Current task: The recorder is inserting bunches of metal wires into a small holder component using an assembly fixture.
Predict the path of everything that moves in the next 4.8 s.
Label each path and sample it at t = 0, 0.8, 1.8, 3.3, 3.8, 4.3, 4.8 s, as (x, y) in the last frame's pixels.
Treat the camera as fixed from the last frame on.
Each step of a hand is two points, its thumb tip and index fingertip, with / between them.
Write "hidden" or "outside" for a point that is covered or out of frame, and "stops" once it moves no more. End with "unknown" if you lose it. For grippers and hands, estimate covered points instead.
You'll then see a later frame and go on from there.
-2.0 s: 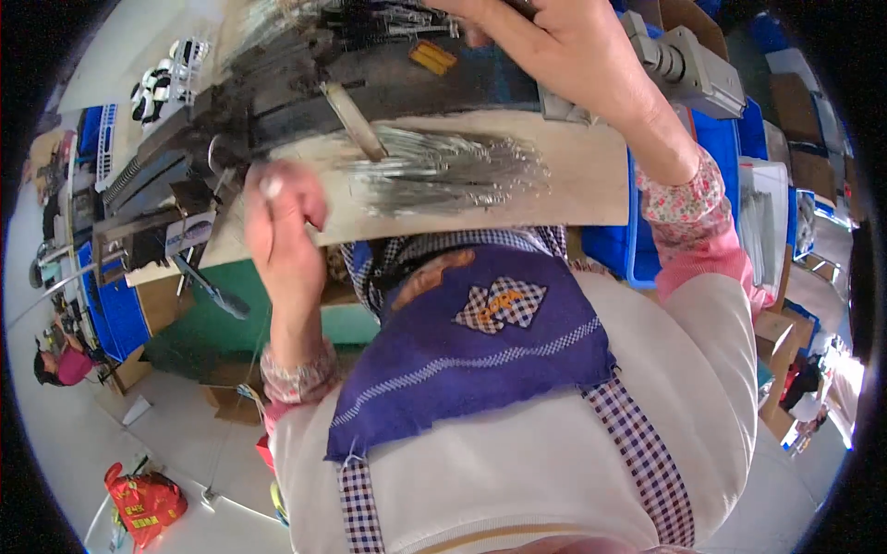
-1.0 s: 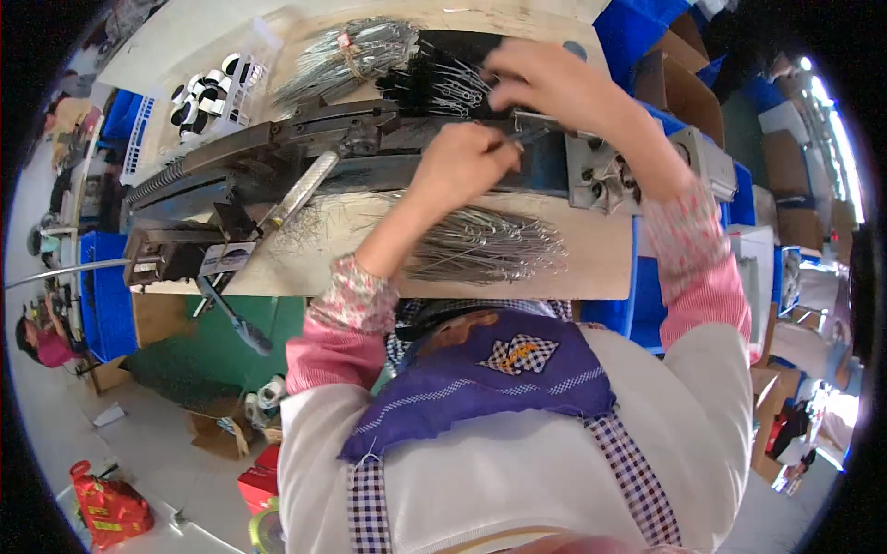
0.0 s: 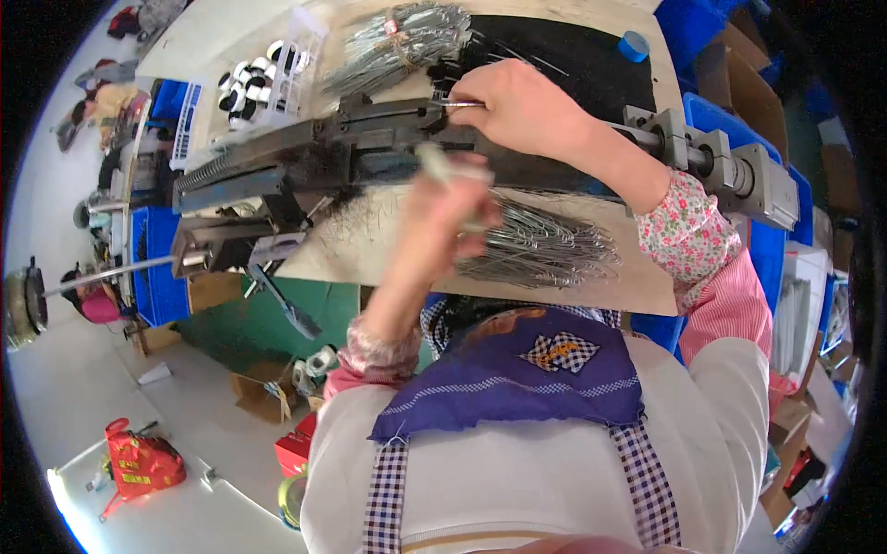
small yellow holder: (563, 181) (575, 219) (517, 113) (478, 112) (474, 117) (466, 103) (545, 144)
flat gray metal scraper: (464, 104) hidden (514, 61) (484, 72) (489, 100) (583, 188) (639, 260)
silver taped clamp lever: (441, 169) (460, 182) stops
left hand: (449, 160)/(469, 160) (332, 212)/(349, 212) (494, 108)/(517, 125) (413, 116)/(496, 100) (415, 117)/(491, 99) (419, 110)/(484, 99) (521, 142)/(537, 135)
right hand: (462, 111)/(462, 102) (575, 197)/(593, 189) (512, 94)/(498, 83) (516, 87)/(495, 72) (515, 97)/(505, 89) (516, 119)/(505, 99) (629, 257)/(628, 247)

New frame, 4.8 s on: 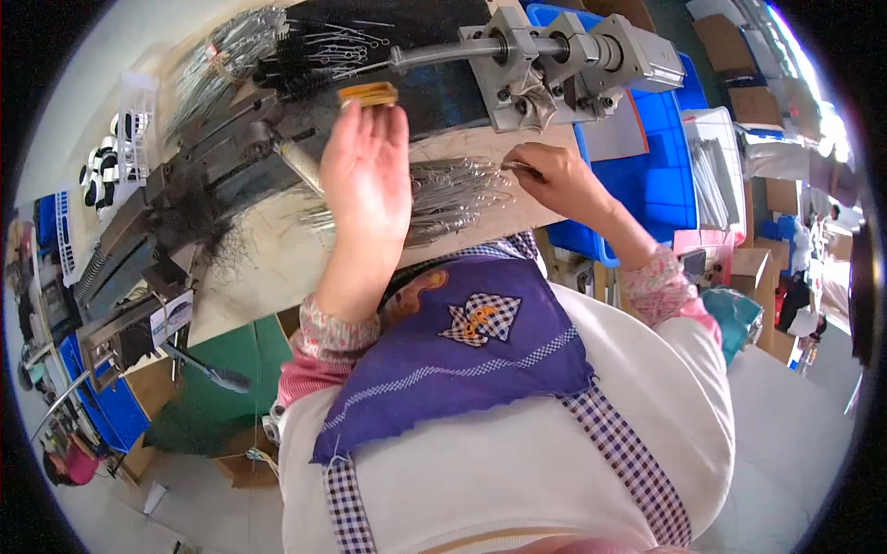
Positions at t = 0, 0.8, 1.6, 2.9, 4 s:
small yellow holder: (367, 94) (411, 98) (411, 98) (411, 98) (403, 92)
flat gray metal scraper: (524, 169) (688, 143) (368, 81) (281, 93) hidden
silver taped clamp lever: (301, 166) (301, 166) (301, 166) (200, 230) (288, 182)
blue-handled machine lever: (227, 378) (194, 373) (222, 375) stops
U-shaped metal wire: (353, 71) (353, 71) (330, 79) hidden hidden
U-shaped metal wire: hidden (616, 143) (245, 134) hidden (274, 106)
left hand: (347, 105)/(362, 92) (219, 356)/(184, 378) (297, 159)/(314, 168) (219, 191)/(244, 190) (197, 396)/(188, 402)
right hand: (513, 170)/(507, 161) (647, 130)/(645, 123) (388, 74)/(365, 59) (277, 103)/(274, 89) (431, 121)/(419, 107)

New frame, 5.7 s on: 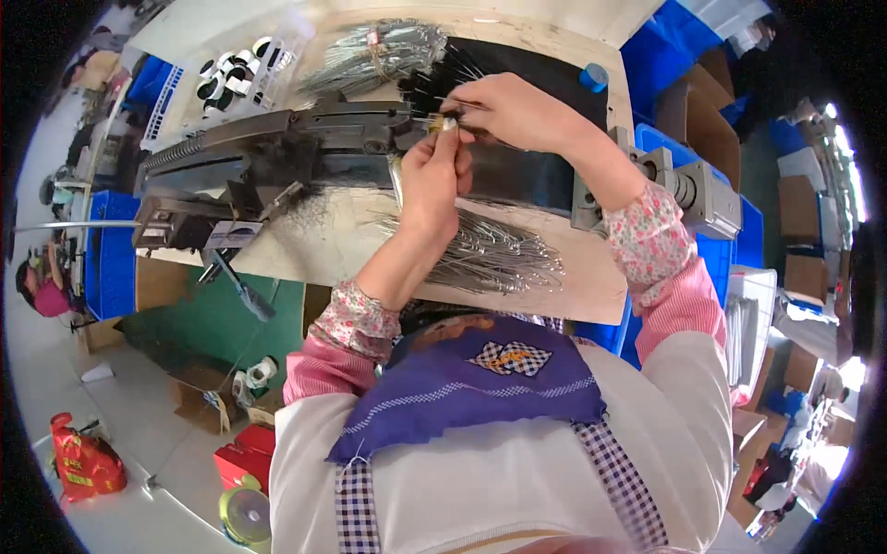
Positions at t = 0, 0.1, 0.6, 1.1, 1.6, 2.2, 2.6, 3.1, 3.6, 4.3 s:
small yellow holder: (441, 123) (451, 113) (444, 115) (442, 122) (432, 108) (462, 138) (479, 157) (473, 161) stops
flat gray metal scraper: (464, 104) (479, 94) (462, 99) (444, 106) (423, 127) (535, 231) (574, 277) (462, 232) (554, 255) (546, 219)
blue-handled machine lever: (255, 303) (255, 303) (255, 303) (255, 303) (255, 303) (255, 303) (255, 303) (255, 303) (213, 305) (242, 306)
loose pile of bent wires: (492, 252) (492, 252) (492, 252) (492, 252) (492, 252) (492, 252) (492, 252) (408, 235) stops
U-shaped metal wire: hidden hidden hidden hidden hidden hidden hidden hidden (511, 246) (480, 223)
left hand: (453, 125)/(467, 139) (449, 119)/(465, 135) (391, 105)/(476, 110) (377, 117)/(451, 109) (373, 106)/(450, 102) (361, 103)/(431, 107) (463, 162)/(474, 153) (406, 254)/(411, 215) (223, 295)/(183, 286) (446, 253)/(447, 242)
right hand: (464, 116)/(453, 112) (469, 113)/(458, 106) (479, 84)/(458, 57) (472, 107)/(462, 99) (467, 112)/(455, 102) (451, 132)/(452, 116) (567, 280)/(568, 257) (472, 239)/(473, 229) (537, 261)/(545, 248) (530, 208)/(517, 191)

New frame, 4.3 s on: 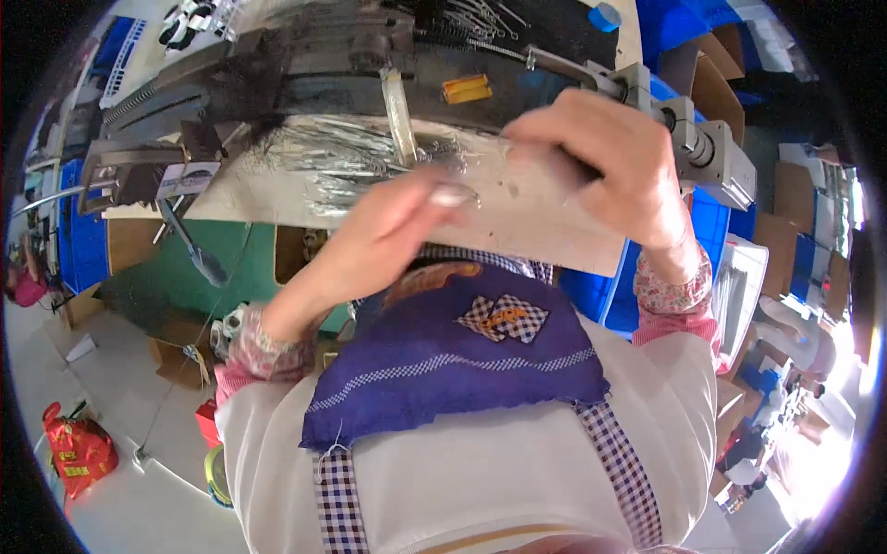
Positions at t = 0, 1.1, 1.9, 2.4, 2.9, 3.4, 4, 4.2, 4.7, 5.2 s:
flat gray metal scraper: (565, 166) (540, 43) (555, 58) (467, 33) (413, 44) (407, 24) (402, 9) (404, 7) (411, 15) (402, 28)
silver taped clamp lever: (398, 118) (398, 118) (398, 118) (398, 118) (276, 110) (270, 86) (271, 96) (274, 98) (380, 123) (274, 98)
U-shaped metal wire: (482, 163) (527, 71) (511, 68) (439, 31) hidden hidden hidden hidden hidden hidden
left hand: (439, 197)/(440, 183) (519, 78)/(517, 84) (506, 90)/(493, 84) (401, 37)/(410, 27) (284, 85)/(327, 102) (255, 60)/(291, 62) (248, 90)/(285, 100) (217, 152)/(228, 137) (367, 124)/(400, 120) (244, 91)/(301, 85)
right hand: (547, 152)/(533, 130) (515, 39)/(526, 27) (526, 74)/(535, 48) (458, 37)/(455, 22) (416, 43)/(415, 34) (411, 33)/(411, 26) (404, 34)/(406, 32) (406, 35)/(410, 35) (409, 39)/(419, 37) (419, 44)/(411, 40)

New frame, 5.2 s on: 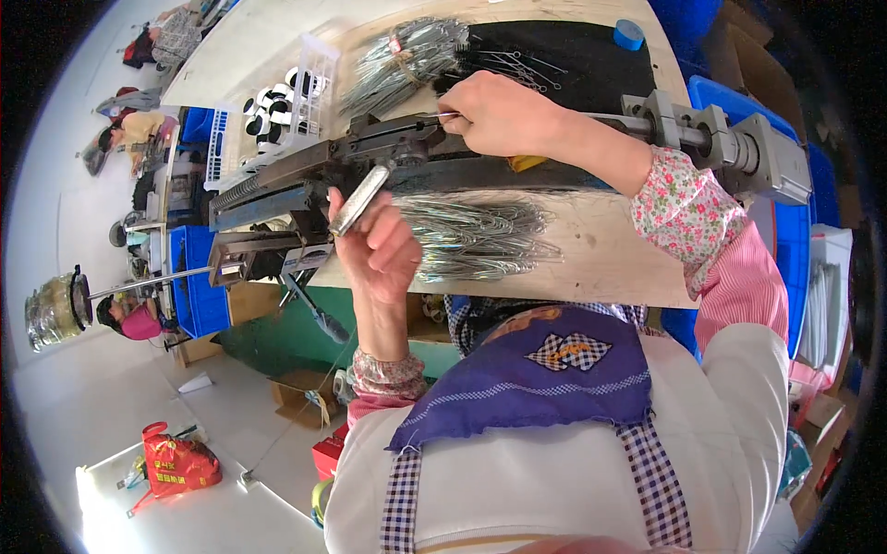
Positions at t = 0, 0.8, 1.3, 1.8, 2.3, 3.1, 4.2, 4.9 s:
small yellow holder: (527, 162) (521, 157) (555, 174) (588, 242) (490, 119) (497, 114) (475, 131) (474, 122)
flat gray metal scraper: (446, 115) hidden hidden hidden (508, 85) (507, 62) (467, 115) (492, 94)
silver taped clamp lever: (359, 199) (449, 201) stops
left hand: (334, 194)/(377, 187) (336, 243)/(362, 251) (379, 227)/(399, 230) (496, 121)/(519, 144) (488, 122)/(512, 138) (479, 120)/(506, 144) (416, 141)/(488, 111) (414, 145)/(487, 116)
right hand: (465, 126)/(457, 124) (553, 186)/(532, 170) (567, 167)/(575, 159) (617, 219)/(607, 206) (506, 105)/(500, 102) (503, 101)/(494, 96) (497, 110)/(492, 104) (516, 96)/(511, 88)

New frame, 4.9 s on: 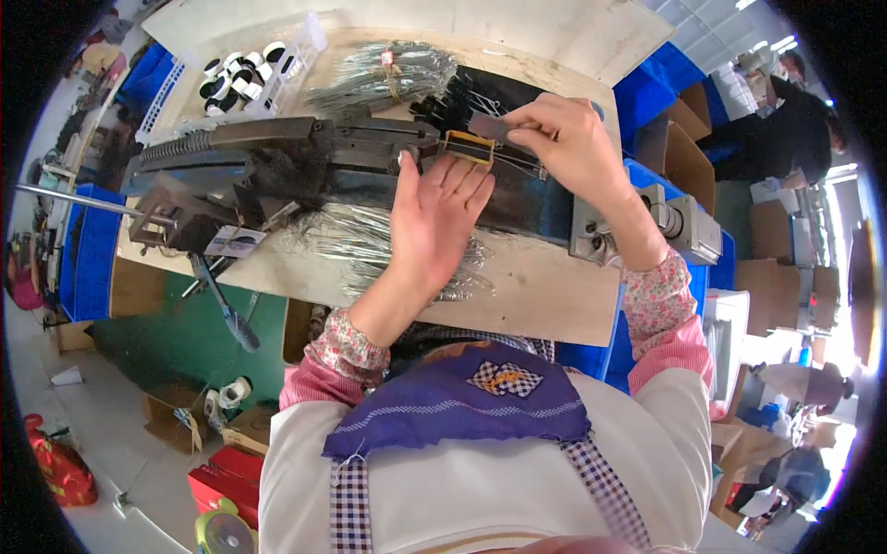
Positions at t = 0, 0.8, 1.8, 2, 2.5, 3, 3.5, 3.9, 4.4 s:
small yellow holder: (468, 147) (467, 152) (460, 145) (457, 136) (494, 175) (491, 187) stops
flat gray metal scraper: (492, 129) (472, 146) hidden hidden hidden (655, 231) (549, 239) (508, 173) (511, 192)
blue-handled machine lever: (241, 330) (241, 330) (241, 330) (241, 330) (241, 330) (184, 345) (238, 322) stops
U-shaped metal wire: (516, 161) (516, 161) (516, 161) (516, 161) (516, 161) (516, 161) (516, 161) (475, 158) (485, 156)
U-shaped metal wire: hidden hidden hidden hidden hidden (572, 248) (494, 264) (450, 196) (254, 218)
left hand: (405, 150)/(473, 146) (405, 148)/(472, 145) (394, 142)/(463, 149) (395, 131)/(457, 152) (467, 180)/(488, 181) (197, 333)/(153, 327) (472, 291)/(468, 273) (461, 228)/(468, 245) (280, 238)/(284, 250)
right hand: (513, 137)/(510, 129) (510, 151)/(503, 145) (501, 159)/(496, 132) (493, 168)/(490, 147) (485, 292)/(482, 273) (627, 219)/(619, 216) (519, 232)/(510, 218) (528, 174)/(517, 161) (531, 186)/(525, 175)

